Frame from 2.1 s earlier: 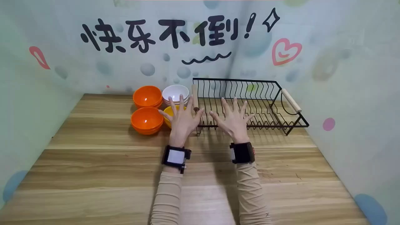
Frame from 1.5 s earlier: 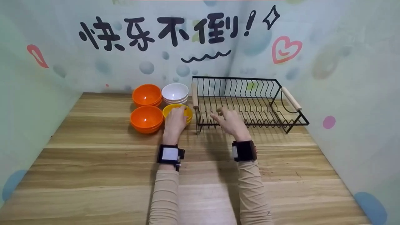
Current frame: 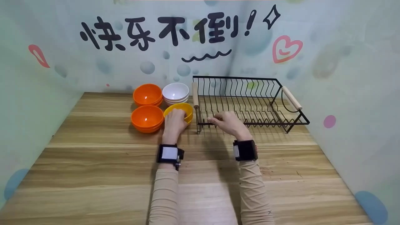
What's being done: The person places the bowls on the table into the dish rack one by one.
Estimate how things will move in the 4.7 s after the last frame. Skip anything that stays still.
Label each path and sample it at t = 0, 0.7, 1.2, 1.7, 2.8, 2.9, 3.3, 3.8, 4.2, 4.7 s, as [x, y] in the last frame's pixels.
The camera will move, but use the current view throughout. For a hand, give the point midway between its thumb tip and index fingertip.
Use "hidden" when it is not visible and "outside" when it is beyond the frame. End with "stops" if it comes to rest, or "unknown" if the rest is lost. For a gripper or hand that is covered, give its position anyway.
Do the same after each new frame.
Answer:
yellow bowl: [179, 112] [179, 99] [194, 90] [210, 91] [217, 96] [217, 96] [212, 96] [207, 94] [205, 96] [204, 97]
left hand: [184, 117] [184, 106] [198, 102] [210, 104] [197, 109] stops
right hand: [212, 118] [210, 107] [215, 94] [221, 90] [224, 92] [222, 92] [215, 90] [206, 87] [204, 90] [202, 90]

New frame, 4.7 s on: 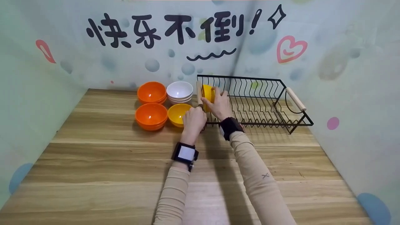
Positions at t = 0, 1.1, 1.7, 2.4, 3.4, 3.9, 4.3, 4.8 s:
yellow bowl: [179, 115] [179, 115] [179, 115] [183, 113] [183, 112] [181, 105] [181, 94] [199, 85]
left hand: [202, 108] [202, 107] [202, 107] [189, 119] [185, 114] [185, 110] [185, 104] [197, 100]
right hand: [206, 89] [208, 86] [218, 99] [219, 101] [219, 101] [219, 101] [219, 99] [218, 94]

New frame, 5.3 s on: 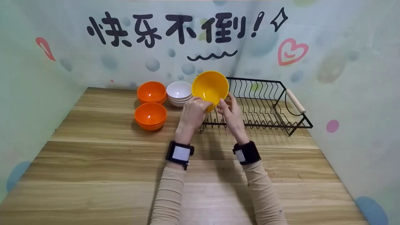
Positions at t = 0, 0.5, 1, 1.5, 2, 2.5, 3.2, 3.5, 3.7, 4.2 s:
yellow bowl: [210, 88] [215, 88] [224, 88] [225, 89] [229, 88] [233, 89] [227, 86] [225, 89] [223, 90] [219, 95]
left hand: [209, 102] [214, 102] [209, 97] [202, 105] [201, 109] stops
right hand: [223, 91] [226, 89] [235, 89] [235, 89] [237, 89] [239, 88] [226, 81] [223, 85] [221, 86] [218, 88]

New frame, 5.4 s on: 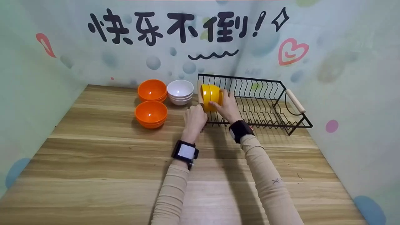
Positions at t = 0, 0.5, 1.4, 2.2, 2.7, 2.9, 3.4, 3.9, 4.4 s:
white bowl: [180, 89] [180, 89] [180, 89] [181, 87] [182, 88] [182, 88] [182, 81] [196, 81] [215, 90]
left hand: [201, 107] [201, 107] [201, 107] [184, 92] [185, 96] [185, 95] [186, 89] [198, 95] [212, 104]
right hand: [214, 91] [214, 91] [219, 102] [216, 105] [217, 105] [217, 106] [217, 105] [220, 96] [228, 88]

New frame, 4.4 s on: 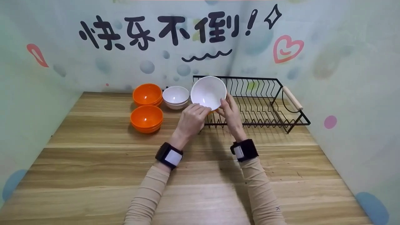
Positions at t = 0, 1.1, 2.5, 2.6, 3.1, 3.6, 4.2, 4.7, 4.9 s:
white bowl: [208, 92] [226, 90] [222, 90] [220, 91] [216, 96] [216, 97] [216, 96] [217, 98] [219, 99]
left hand: [206, 107] [197, 105] [197, 108] stops
right hand: [222, 90] [237, 88] [221, 87] [220, 87] [215, 90] [215, 91] [215, 91] stops

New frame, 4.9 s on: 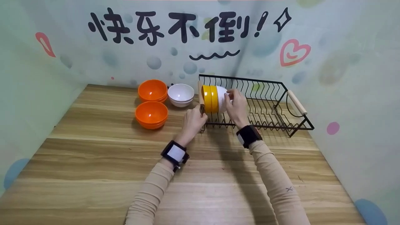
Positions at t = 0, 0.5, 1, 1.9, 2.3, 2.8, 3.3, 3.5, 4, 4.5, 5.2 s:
white bowl: [181, 93] [181, 93] [181, 93] [181, 94] [182, 87] [184, 78] [204, 89] [210, 92] [218, 98] [222, 97] [239, 89]
left hand: [203, 107] [203, 108] [190, 96] [184, 97] [184, 92] [184, 86] [200, 100] [205, 103] [213, 108] [216, 108] [203, 106]
right hand: [225, 90] [223, 104] [225, 105] [225, 106] [225, 105] [225, 103] [226, 93] [229, 91] [230, 93] [234, 92] [252, 87]

